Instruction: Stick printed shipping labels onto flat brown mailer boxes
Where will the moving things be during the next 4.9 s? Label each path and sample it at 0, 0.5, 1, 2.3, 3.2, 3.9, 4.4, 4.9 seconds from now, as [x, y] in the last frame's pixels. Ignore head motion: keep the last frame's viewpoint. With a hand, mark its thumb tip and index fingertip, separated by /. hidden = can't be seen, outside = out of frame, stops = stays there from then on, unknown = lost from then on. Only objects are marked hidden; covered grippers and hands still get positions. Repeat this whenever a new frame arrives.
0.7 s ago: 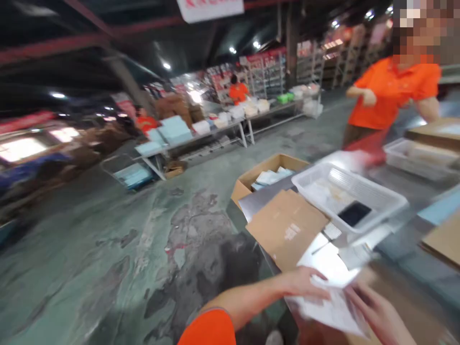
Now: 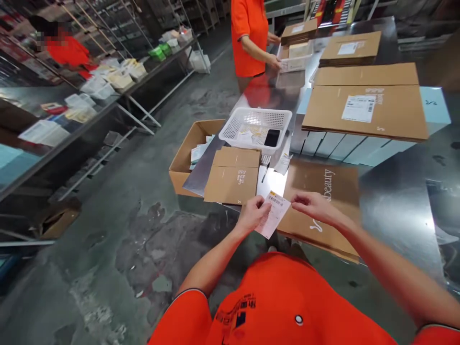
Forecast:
long white printed order slip: [272, 214] [272, 212] [289, 196] [356, 145] [345, 136] stops
short white printed order slip: hidden hidden hidden hidden [279, 195] [224, 205] [240, 220] [222, 235]
left hand: [268, 204]/[264, 210] [273, 205]/[266, 198] [300, 197]/[291, 204] [315, 120]/[317, 121] [272, 182]/[273, 185] [220, 211]/[217, 220] [239, 235]/[242, 233] [226, 240]/[229, 239]
right hand: [293, 204]/[293, 208] [286, 205]/[290, 211] [294, 199]/[296, 207] [363, 127]/[381, 136] [281, 178]/[281, 181] [229, 207]/[239, 211] [244, 215]/[246, 219] [260, 183]/[260, 185]

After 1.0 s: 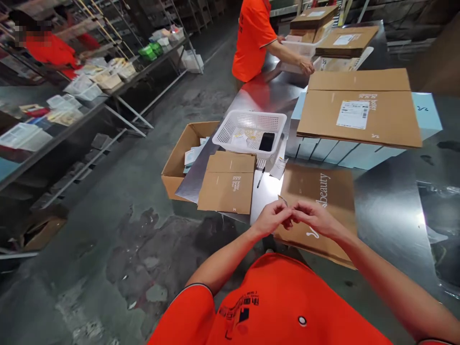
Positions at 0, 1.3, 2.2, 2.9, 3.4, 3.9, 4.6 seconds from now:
long white printed order slip: [285, 207] [350, 153] [340, 144] stops
short white printed order slip: hidden hidden [275, 200] [212, 217] [230, 234] [211, 250] [228, 205]
shipping label backing strip: hidden hidden hidden hidden hidden [232, 265] [239, 240]
left hand: [295, 209]/[286, 215] [309, 126]/[312, 127] [267, 189]/[268, 192] [213, 223]/[211, 232] [234, 248]/[236, 245] [220, 253]/[223, 251] [243, 234]/[245, 230]
right hand: [289, 211]/[291, 218] [358, 134]/[375, 143] [276, 185]/[276, 188] [223, 217]/[233, 221] [238, 226]/[241, 229] [255, 189]/[255, 191] [229, 198]/[238, 201]

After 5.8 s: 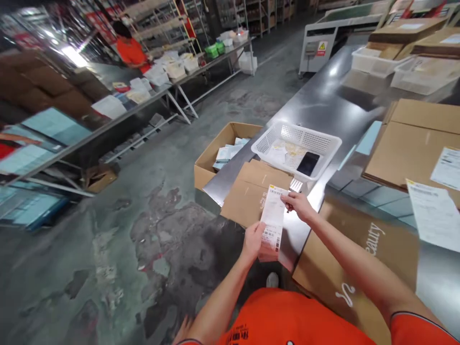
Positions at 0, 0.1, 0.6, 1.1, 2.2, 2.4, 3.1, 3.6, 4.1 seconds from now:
short white printed order slip: [275, 205] [271, 203] [286, 202] [284, 223] [300, 214] stops
shipping label backing strip: [270, 242] [268, 240] [287, 245] [273, 255] [265, 273] [269, 279] outside outside outside
white printed shipping label: hidden hidden hidden hidden [269, 263] [272, 270] outside outside outside
left hand: [265, 222]/[265, 232] [263, 218]/[264, 228] [281, 214]/[280, 224] [271, 239]/[266, 249] [265, 246]/[263, 252] [275, 249]/[271, 255] outside/[312, 342] outside outside
right hand: [279, 195]/[286, 203] [276, 192]/[283, 200] [292, 191]/[299, 200] [285, 219]/[294, 226] unknown

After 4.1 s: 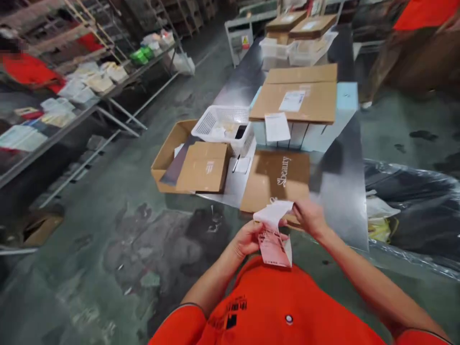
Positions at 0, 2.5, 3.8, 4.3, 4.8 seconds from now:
shipping label backing strip: [275, 237] [269, 225] [248, 214] [242, 209] [274, 220]
flat brown Sbeauty mailer box: [277, 184] [346, 205] [343, 203] stops
flat brown Sbeauty mailer box: hidden [271, 195] [271, 195] [266, 194] [285, 195]
white printed shipping label: [275, 213] [340, 188] [337, 184] [337, 184] hidden
white printed shipping label: hidden [269, 223] [274, 181] [270, 177] [287, 178]
white printed shipping label: hidden hidden [247, 208] [243, 204] [277, 212]
left hand: [261, 223]/[277, 219] [273, 207]/[268, 207] [239, 211]/[240, 214] [237, 208]/[238, 211] [271, 219]/[270, 225]
right hand: [293, 205]/[291, 207] [341, 206]/[349, 192] [261, 172]/[266, 164] [289, 193]/[298, 188] unknown

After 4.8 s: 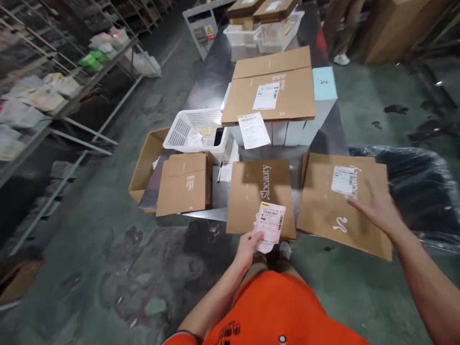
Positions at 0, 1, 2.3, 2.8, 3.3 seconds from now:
shipping label backing strip: [268, 228] [254, 222] [276, 228] [417, 192] [421, 194]
flat brown Sbeauty mailer box: [276, 196] [329, 193] hidden hidden hidden
flat brown Sbeauty mailer box: [260, 196] [260, 196] [344, 196] [349, 204] [345, 204]
white printed shipping label: [275, 178] [327, 176] hidden hidden hidden
white printed shipping label: [270, 221] [254, 182] [339, 171] [349, 178] [350, 178]
left hand: [264, 231]/[265, 236] [245, 217]/[246, 227] [278, 207]/[279, 213] [326, 194]/[320, 185] [320, 196]/[313, 192]

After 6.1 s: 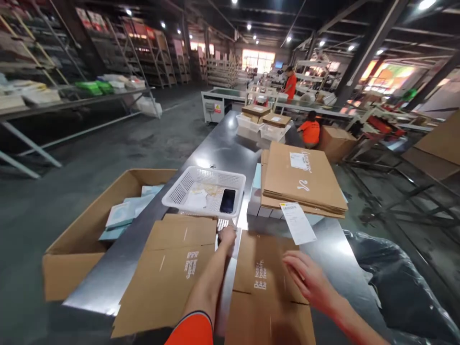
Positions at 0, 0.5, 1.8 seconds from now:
short white printed order slip: [232, 246] [239, 248] [295, 293]
left hand: [235, 234]/[232, 234] [239, 239]/[239, 233] [301, 269]/[291, 276]
right hand: [292, 269]/[281, 265] [261, 244]/[259, 241] [295, 276]/[294, 282]

